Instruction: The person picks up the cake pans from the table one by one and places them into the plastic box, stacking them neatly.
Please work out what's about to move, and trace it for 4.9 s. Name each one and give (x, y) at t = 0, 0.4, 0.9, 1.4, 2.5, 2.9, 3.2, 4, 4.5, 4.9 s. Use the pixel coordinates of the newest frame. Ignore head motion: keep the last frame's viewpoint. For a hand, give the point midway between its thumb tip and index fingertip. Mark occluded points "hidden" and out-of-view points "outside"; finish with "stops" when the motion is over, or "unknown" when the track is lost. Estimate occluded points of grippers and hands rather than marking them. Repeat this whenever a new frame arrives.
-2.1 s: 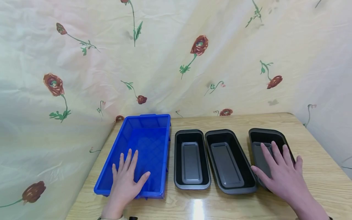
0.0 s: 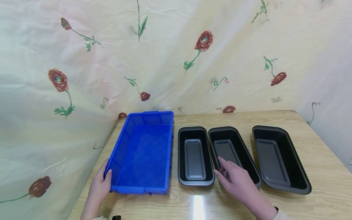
small black loaf pan: (195, 156) (195, 156) (195, 156) (195, 156) (196, 156) (196, 155) (197, 155) (198, 151) (197, 149) (195, 147)
right hand: (221, 164) (220, 166) (218, 168) (216, 170) (218, 163) (218, 161) (219, 161) (221, 158) (220, 156) (219, 153)

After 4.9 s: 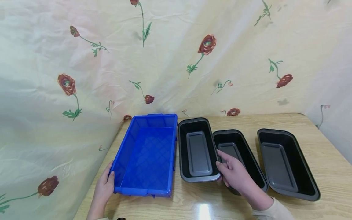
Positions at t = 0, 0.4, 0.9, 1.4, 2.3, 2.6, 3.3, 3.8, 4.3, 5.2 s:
small black loaf pan: (198, 150) (196, 148) (192, 148) (187, 145) (177, 144) (172, 144) (164, 145) (157, 146) (153, 149) (151, 151)
right hand: (222, 156) (220, 154) (215, 153) (211, 151) (200, 148) (196, 148) (187, 149) (179, 149) (174, 151) (169, 152)

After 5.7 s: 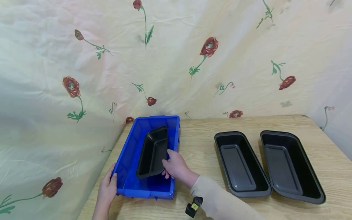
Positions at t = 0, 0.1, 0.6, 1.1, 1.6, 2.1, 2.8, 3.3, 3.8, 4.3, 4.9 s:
right hand: (169, 156) (168, 158) (169, 156) (169, 160) (169, 160) (167, 162) (169, 166) (185, 166) (203, 167) (219, 171) (238, 172)

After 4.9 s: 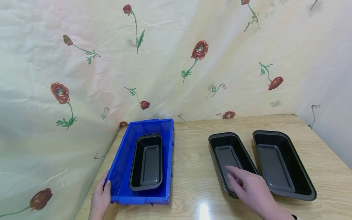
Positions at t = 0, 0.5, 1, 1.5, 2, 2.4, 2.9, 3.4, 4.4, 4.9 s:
right hand: (232, 172) (250, 171) (266, 173) (272, 176) (266, 181) stops

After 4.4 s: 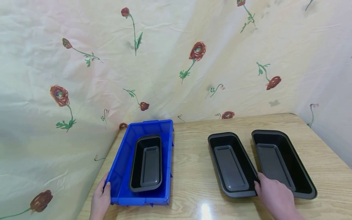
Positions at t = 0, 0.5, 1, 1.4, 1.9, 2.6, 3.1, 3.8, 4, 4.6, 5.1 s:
medium black loaf pan: (234, 164) (234, 165) (233, 165) (232, 163) (232, 162) (229, 160) (226, 158) (218, 156) (215, 155) (209, 152) (203, 150)
right hand: (264, 180) (265, 180) (261, 177) (260, 175) (259, 174) (257, 171) (254, 169) (246, 165) (243, 163) (237, 159) (230, 157)

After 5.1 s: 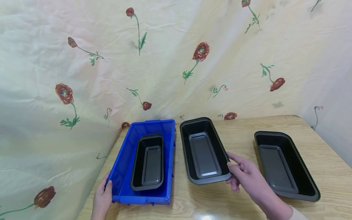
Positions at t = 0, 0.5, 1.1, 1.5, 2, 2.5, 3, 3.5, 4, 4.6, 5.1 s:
medium black loaf pan: (205, 150) (198, 149) (190, 148) (186, 148) (178, 150) (170, 151) (162, 152) (157, 154) (152, 157) (149, 159) (147, 160)
right hand: (232, 158) (225, 157) (216, 154) (210, 154) (203, 155) (194, 155) (186, 156) (179, 157) (173, 159) (171, 160) (168, 160)

